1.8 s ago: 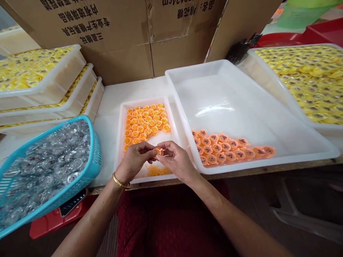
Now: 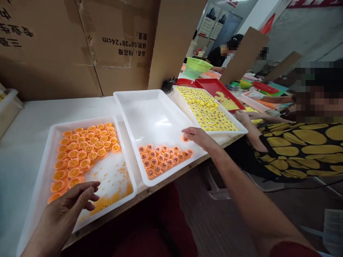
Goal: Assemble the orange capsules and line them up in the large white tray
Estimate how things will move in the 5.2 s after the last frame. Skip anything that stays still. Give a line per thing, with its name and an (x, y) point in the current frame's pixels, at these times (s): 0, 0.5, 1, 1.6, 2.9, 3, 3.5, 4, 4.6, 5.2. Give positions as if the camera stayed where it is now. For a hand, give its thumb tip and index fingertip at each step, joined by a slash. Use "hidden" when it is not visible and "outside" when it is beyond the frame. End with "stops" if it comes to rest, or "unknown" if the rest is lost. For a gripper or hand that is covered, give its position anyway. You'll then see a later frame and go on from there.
orange capsule: (185, 138) (196, 148) (192, 150) (193, 151) hidden hidden (192, 152) stops
handful of clear plastic lids: hidden hidden hidden hidden hidden hidden outside outside (68, 156) (71, 159)
left hand: (96, 188)/(98, 187) (102, 190)/(104, 188) (102, 190)/(105, 189) (103, 190)/(105, 189) (61, 196)/(76, 189) outside/(8, 195) outside outside (69, 159)/(71, 154) (64, 154)/(59, 156)
right hand: (183, 136)/(181, 133) (198, 148)/(193, 148) (188, 149)/(184, 149) (192, 150)/(189, 150) (136, 154)/(133, 150) (113, 164)/(110, 161) (103, 152)/(104, 150) (101, 173)/(101, 171) (84, 189)/(86, 179) (66, 192)/(80, 177)

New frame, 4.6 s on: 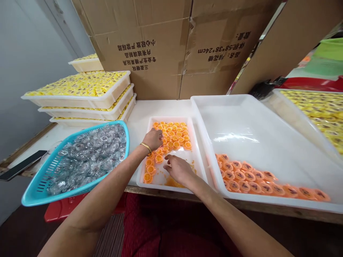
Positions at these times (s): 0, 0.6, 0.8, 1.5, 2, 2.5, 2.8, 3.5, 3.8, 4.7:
orange capsule: hidden hidden hidden hidden (165, 161) (169, 164) (179, 168) (179, 165) (183, 163) (185, 161)
clear printed lid: hidden hidden hidden hidden hidden (154, 167) (166, 164) (172, 163) (181, 162) (184, 160)
left hand: (162, 141)/(162, 138) (160, 137)/(157, 137) (155, 141)/(157, 139) (160, 168)/(160, 172) (154, 170)/(154, 175) (153, 163)/(151, 168) (164, 162)/(163, 165) (170, 160)/(170, 162) (180, 160)/(175, 165) unknown
right hand: (166, 166)/(166, 160) (155, 162)/(161, 156) (161, 162)/(163, 156) (166, 159)/(169, 163) (159, 162)/(168, 158) (169, 167)/(171, 163) (181, 172)/(180, 167) (179, 169)/(179, 165) (180, 167)/(180, 162) (185, 159)/(181, 158)

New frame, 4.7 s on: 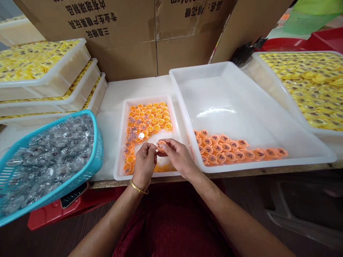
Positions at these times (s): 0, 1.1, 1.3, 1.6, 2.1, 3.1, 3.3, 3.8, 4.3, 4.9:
orange capsule: (161, 146) (160, 148) (160, 150) (160, 147) (177, 144) (198, 128) (197, 128) stops
orange capsule: hidden hidden hidden hidden hidden hidden hidden (134, 158) (155, 152) (155, 150)
clear printed lid: (161, 145) (160, 147) (160, 146) (160, 146) (177, 143) hidden hidden hidden hidden hidden
right hand: (161, 143)/(158, 143) (157, 152)/(153, 141) (159, 148)/(154, 141) (163, 146)/(161, 136) (183, 139)/(179, 128) (194, 122)/(193, 121) (170, 126)/(165, 125) (141, 155)/(140, 157) (162, 151)/(162, 155) (161, 153)/(163, 155)

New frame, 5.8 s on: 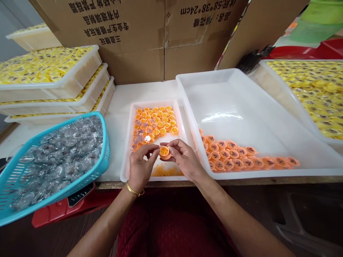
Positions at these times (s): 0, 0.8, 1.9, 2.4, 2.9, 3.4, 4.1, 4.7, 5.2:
orange capsule: (165, 152) (166, 150) (166, 149) (167, 149) (166, 149) (166, 150) (165, 149) (168, 145) (169, 143)
clear printed lid: (159, 149) (161, 147) (159, 152) (160, 151) (151, 146) (157, 153) (164, 148) (167, 144) (168, 142)
left hand: (159, 149)/(160, 147) (162, 153)/(160, 142) (159, 159)/(158, 152) (158, 156)/(161, 146) (152, 154)/(148, 137) (153, 159)/(149, 143) (164, 148)/(159, 135) (164, 146)/(161, 134) (168, 145)/(166, 139)

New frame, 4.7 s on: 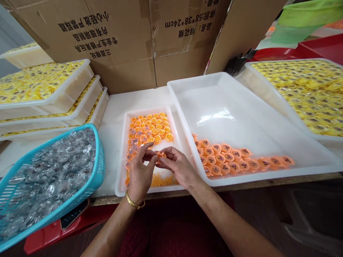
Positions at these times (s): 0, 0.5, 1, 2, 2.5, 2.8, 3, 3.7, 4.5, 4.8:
orange capsule: (161, 155) (162, 153) (171, 159) (277, 147) (288, 157) (290, 159) (289, 159) (284, 160) (267, 159) (265, 161)
left hand: (157, 155)/(154, 143) (161, 154)/(159, 147) (170, 162)/(167, 155) (159, 170)/(157, 168) (159, 172)/(157, 168) (158, 171)/(157, 168) (159, 171)/(158, 168) (161, 171)/(159, 168) stops
right hand: (161, 157)/(162, 154) (163, 156)/(166, 154) (176, 158)/(173, 156) (278, 145)/(271, 146) (292, 152)/(286, 153) (283, 155)/(285, 150) unknown

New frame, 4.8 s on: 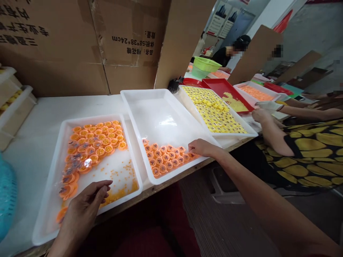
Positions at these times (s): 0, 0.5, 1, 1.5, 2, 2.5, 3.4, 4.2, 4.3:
orange capsule: (63, 214) (63, 214) (63, 212) (64, 211) (88, 194) (105, 181) (107, 167) (108, 163) (107, 164)
left hand: (108, 185)/(109, 182) (50, 188)/(63, 181) (67, 213)/(63, 212) (51, 211)/(61, 207) (74, 204)/(74, 204) (74, 203)/(75, 205) (100, 191)/(103, 186) (94, 176)/(101, 165) (95, 175)/(102, 164)
right hand: (193, 151)/(192, 154) (172, 149)/(173, 144) (79, 204)/(80, 203) (63, 219)/(65, 205) (90, 197)/(92, 190) (105, 185)/(103, 177) (103, 173)/(105, 164) (103, 169)/(102, 161) (103, 169)/(102, 161)

